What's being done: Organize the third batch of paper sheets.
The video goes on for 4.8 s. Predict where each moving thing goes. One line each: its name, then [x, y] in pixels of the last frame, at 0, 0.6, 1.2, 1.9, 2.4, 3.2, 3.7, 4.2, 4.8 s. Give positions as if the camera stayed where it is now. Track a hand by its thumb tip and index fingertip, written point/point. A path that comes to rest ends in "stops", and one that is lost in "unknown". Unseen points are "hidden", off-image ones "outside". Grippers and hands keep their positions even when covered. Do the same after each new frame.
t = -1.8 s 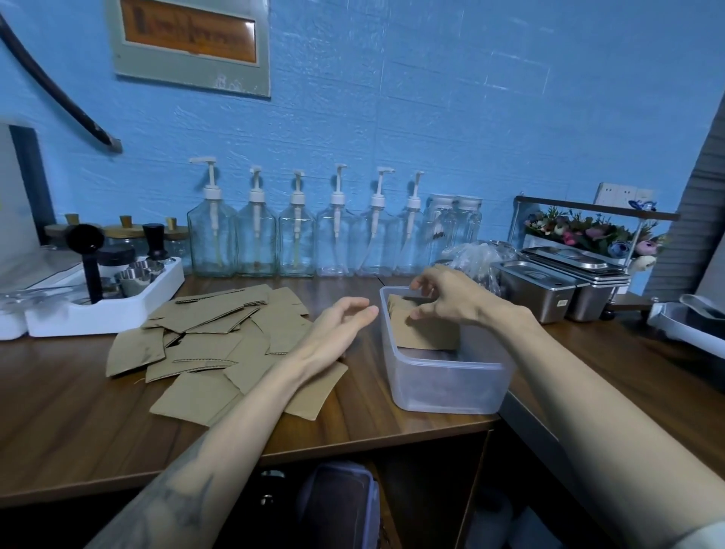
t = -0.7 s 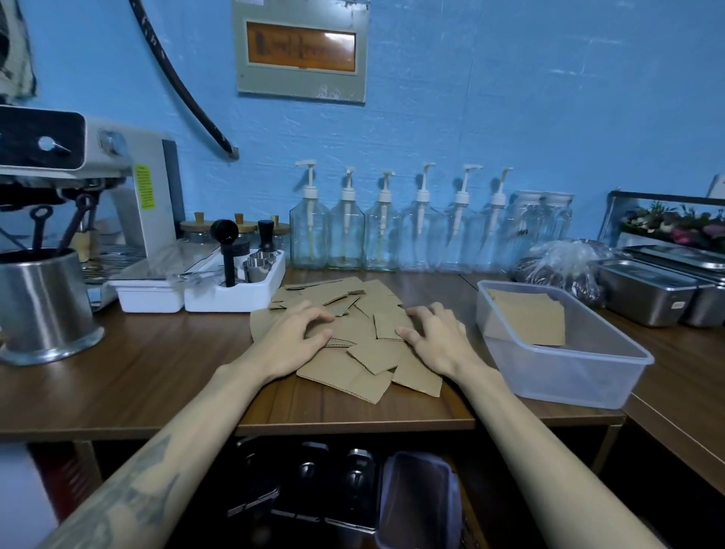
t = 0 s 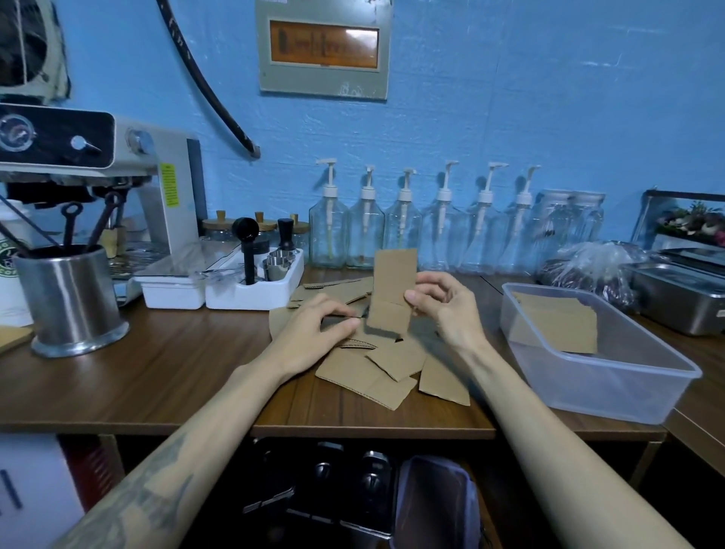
stack of brown paper sheets: [392, 292] [366, 310] [362, 321] [359, 322] [350, 326] [365, 325] [370, 327] [344, 321] [339, 330]
brown paper sheet: [445, 379] [445, 379] [442, 383] [414, 323] [372, 316] hidden hidden hidden hidden
left hand: [357, 320]/[357, 315] [343, 315]/[338, 310] [341, 322]/[340, 292] [340, 319]/[346, 294] [354, 338]/[352, 297] [346, 322]/[348, 302] [345, 321]/[349, 305] [315, 316]/[320, 299] [315, 327]/[320, 308]
right hand: [408, 296]/[415, 280] [397, 319]/[395, 319] [425, 358]/[456, 352] [437, 322]/[428, 292] [377, 294]/[356, 269] [383, 329]/[372, 287] [389, 323]/[388, 307] [414, 356]/[409, 339] [410, 343]/[411, 337]

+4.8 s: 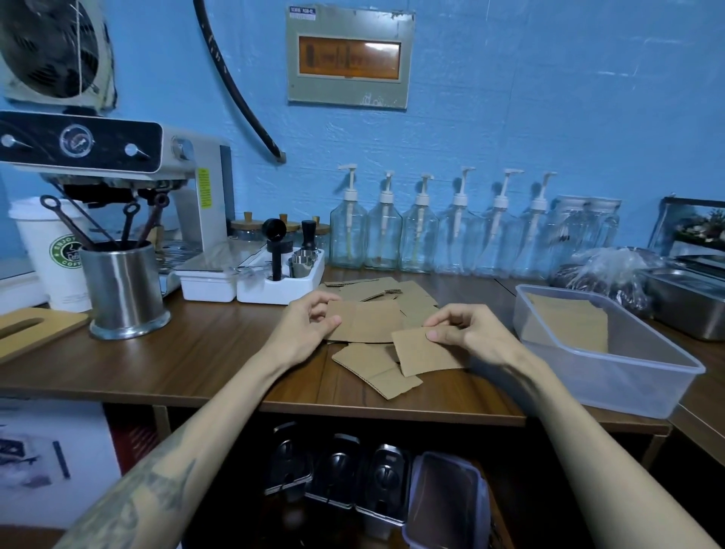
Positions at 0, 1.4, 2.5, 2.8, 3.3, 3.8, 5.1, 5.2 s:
brown paper sheet: [375, 370] [375, 370] [389, 352] [392, 312] hidden hidden hidden hidden
right hand: [427, 337]/[429, 331] [386, 328]/[379, 307] [385, 342]/[384, 331] [403, 308]/[411, 283] [393, 319]/[412, 317] [377, 322]/[371, 300] [388, 366]/[391, 349] [390, 371]/[392, 348]

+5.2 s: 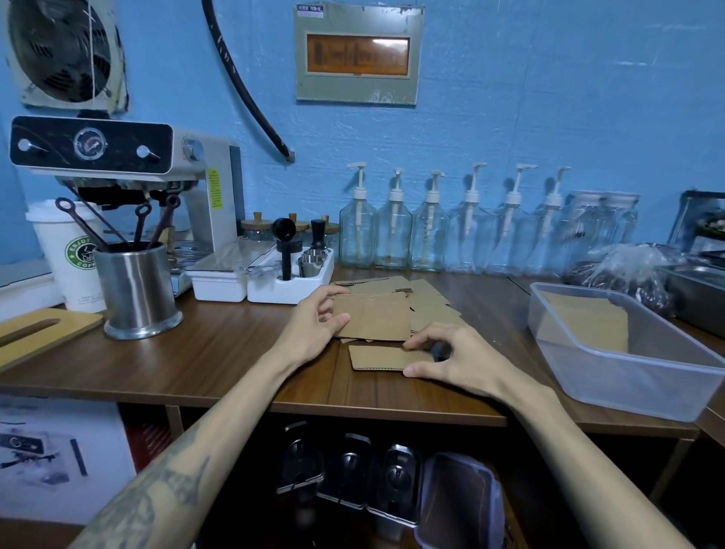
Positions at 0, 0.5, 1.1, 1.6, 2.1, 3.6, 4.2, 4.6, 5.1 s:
stack of brown paper sheets: [372, 317] [371, 312] [362, 317] [372, 320] [375, 325] [320, 305] [320, 322] stops
brown paper sheet: [389, 358] [391, 352] [401, 315] [387, 326] hidden hidden hidden hidden hidden
left hand: [348, 313]/[351, 291] [346, 314]/[349, 293] [350, 317]/[351, 294] [356, 315]/[362, 297] [359, 322]/[366, 298] [299, 305]/[301, 284] [297, 322]/[300, 302] stops
right hand: [402, 371]/[404, 348] [402, 363]/[396, 331] [403, 333]/[437, 268] [387, 324]/[435, 316] [400, 320]/[400, 276] [392, 291]/[389, 293] [360, 301]/[370, 286] [377, 297]/[382, 267] [396, 290]/[387, 277]

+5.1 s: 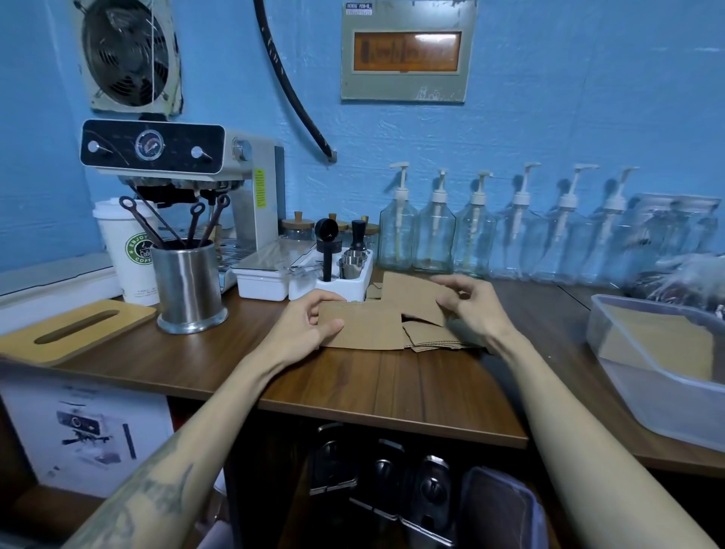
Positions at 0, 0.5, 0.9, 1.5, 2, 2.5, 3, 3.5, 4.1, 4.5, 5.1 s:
stack of brown paper sheets: [361, 325] [362, 325] [363, 324] [367, 327] [358, 328] [367, 326] [377, 339] [374, 334] [371, 334] [364, 335] [375, 336]
brown paper sheet: [413, 298] [409, 301] [427, 282] hidden hidden hidden hidden hidden hidden hidden hidden
brown paper sheet: hidden hidden hidden hidden hidden hidden [439, 337] [443, 338] [450, 318] [410, 324] hidden
left hand: [340, 323]/[341, 303] [339, 324]/[340, 304] [339, 323]/[340, 305] [345, 308]/[347, 304] [344, 325]/[346, 305] [344, 324]/[343, 307] [350, 334]/[351, 315] [346, 334]/[346, 314] [347, 333]/[347, 314] stops
right hand: [442, 297]/[432, 282] [409, 305]/[410, 292] [442, 287]/[451, 249] [393, 323]/[420, 339] [374, 319]/[368, 294] [399, 308]/[397, 293] [439, 339]/[444, 310] [445, 341]/[452, 307] [457, 305]/[457, 298] [426, 327]/[431, 295] [398, 321]/[414, 299]

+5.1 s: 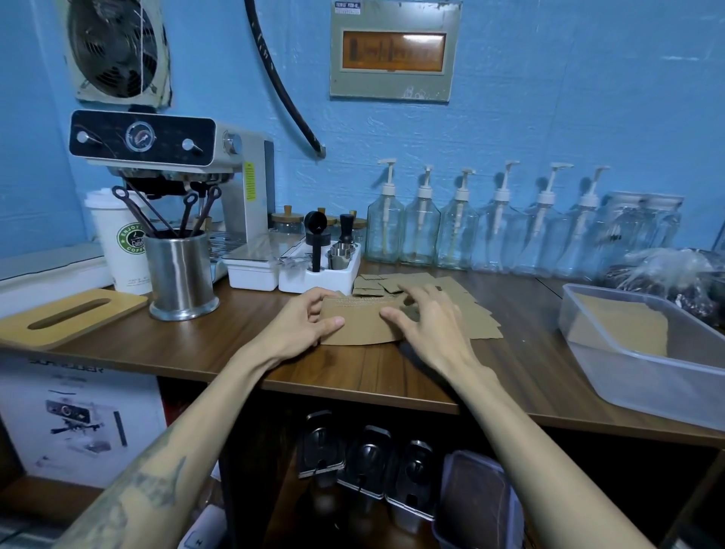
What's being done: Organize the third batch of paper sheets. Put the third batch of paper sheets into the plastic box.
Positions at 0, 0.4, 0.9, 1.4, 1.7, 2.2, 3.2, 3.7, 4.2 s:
stack of brown paper sheets: [361, 321] [358, 321] [362, 320] [359, 319] [359, 318] [357, 319] [351, 321] [361, 324] [566, 281]
brown paper sheet: hidden hidden [418, 311] [416, 315] [426, 312] [412, 294] hidden hidden hidden
left hand: [339, 321]/[341, 301] [341, 323]/[341, 301] [339, 321]/[341, 300] [339, 320]/[339, 299] [338, 320]/[339, 298] [337, 321]/[336, 300] [343, 326]/[341, 302] [349, 326]/[346, 305] [483, 296]/[487, 289]
right hand: [384, 306]/[399, 287] [373, 315]/[368, 291] [417, 310]/[426, 299] [419, 322]/[420, 291] [427, 299]/[425, 291] [423, 303]/[439, 252] [359, 312]/[357, 288] [361, 316]/[362, 307] [569, 273]/[569, 263]

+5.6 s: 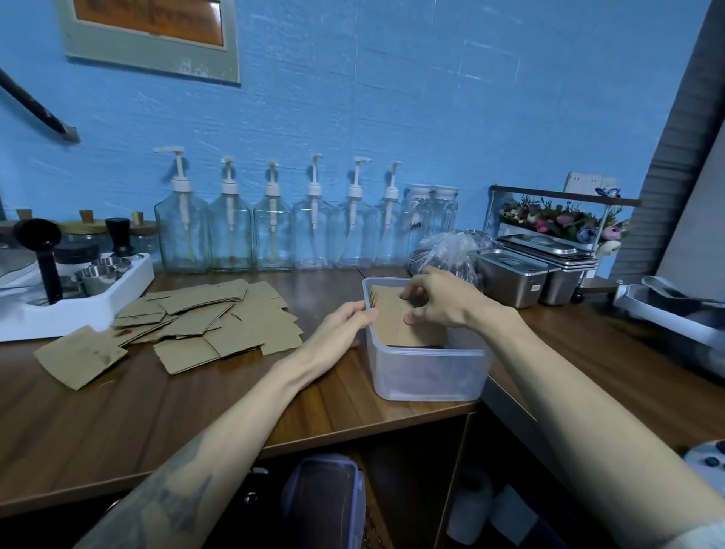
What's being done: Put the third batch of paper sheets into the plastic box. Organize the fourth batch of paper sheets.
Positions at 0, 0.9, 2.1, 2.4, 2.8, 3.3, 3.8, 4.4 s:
stained brown paper sheet: [79, 357] [79, 357] [79, 357] [87, 357] [90, 362] [110, 348] [201, 306] [192, 309]
stained brown paper sheet: hidden hidden hidden hidden hidden hidden [111, 336] [82, 339]
left hand: [374, 309]/[377, 304] [362, 300]/[371, 303] [96, 331]/[100, 310] [78, 349]/[71, 329] [91, 356]/[68, 314] [78, 331]/[76, 315] [116, 337]/[93, 328] [60, 377]/[64, 323]
right hand: [402, 321]/[404, 297] [403, 316]/[406, 297] [167, 342]/[178, 318] [161, 346]/[171, 329] [124, 356]/[146, 339] [147, 336]/[151, 328] [238, 303]/[239, 297] [232, 305]/[231, 294]

